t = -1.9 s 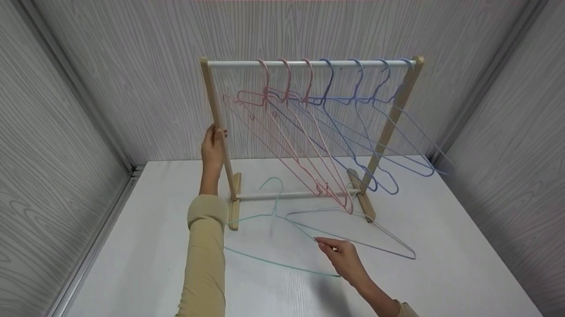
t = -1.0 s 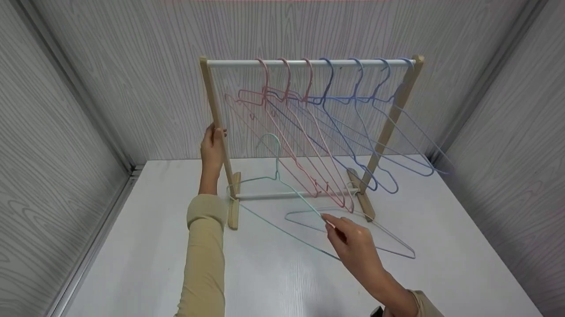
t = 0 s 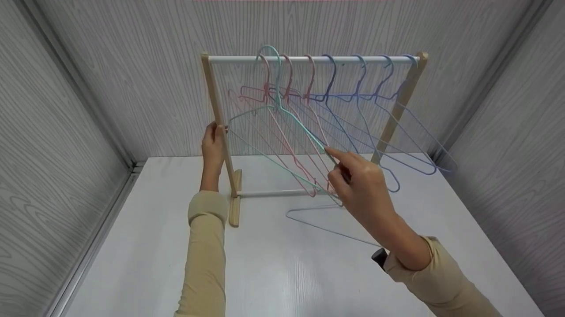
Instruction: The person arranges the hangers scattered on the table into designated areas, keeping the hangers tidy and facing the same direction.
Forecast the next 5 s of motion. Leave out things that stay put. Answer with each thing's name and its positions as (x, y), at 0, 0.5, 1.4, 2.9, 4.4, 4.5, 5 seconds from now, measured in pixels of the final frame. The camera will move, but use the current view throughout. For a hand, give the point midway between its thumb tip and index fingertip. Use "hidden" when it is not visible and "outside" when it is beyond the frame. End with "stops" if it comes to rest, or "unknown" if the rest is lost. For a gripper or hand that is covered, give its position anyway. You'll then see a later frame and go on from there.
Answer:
mint green wire hanger: (281, 137) (271, 123) (260, 131) stops
right hand: (326, 156) (310, 139) (281, 156) (317, 144) (357, 157) (355, 157) (352, 155)

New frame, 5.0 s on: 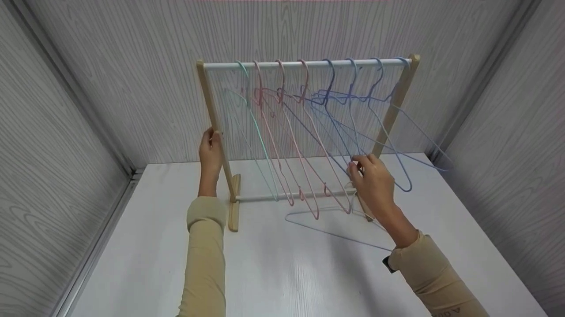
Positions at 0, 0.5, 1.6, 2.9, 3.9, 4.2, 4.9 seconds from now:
white wire hanger: (348, 225) (348, 225) (348, 225) (346, 224) (339, 221) (324, 224) (288, 229)
right hand: (348, 157) (356, 151) (362, 153) (380, 224) (374, 221) (361, 226) (321, 236)

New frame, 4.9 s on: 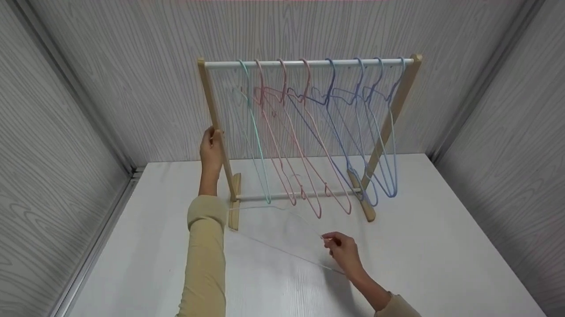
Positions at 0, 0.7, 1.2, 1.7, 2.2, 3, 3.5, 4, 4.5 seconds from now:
white wire hanger: (288, 227) (253, 244) (258, 230) (257, 214) (259, 188) (261, 142) (250, 131) (244, 139) (241, 139)
right hand: (320, 235) (280, 251) (275, 244) (271, 223) (275, 199) (279, 149) (270, 133) (261, 145) (251, 161)

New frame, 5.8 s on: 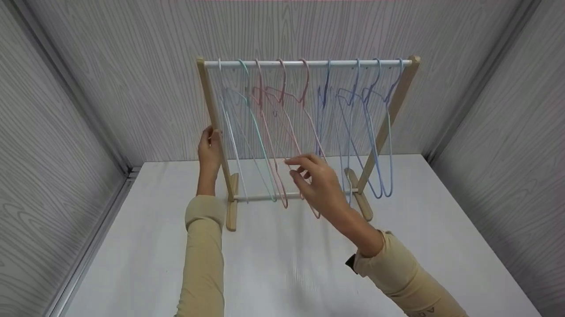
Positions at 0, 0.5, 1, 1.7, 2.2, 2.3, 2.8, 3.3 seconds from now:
right hand: (286, 164) (321, 172) (316, 174) (325, 181) (329, 183) (329, 184) (333, 185) (336, 186)

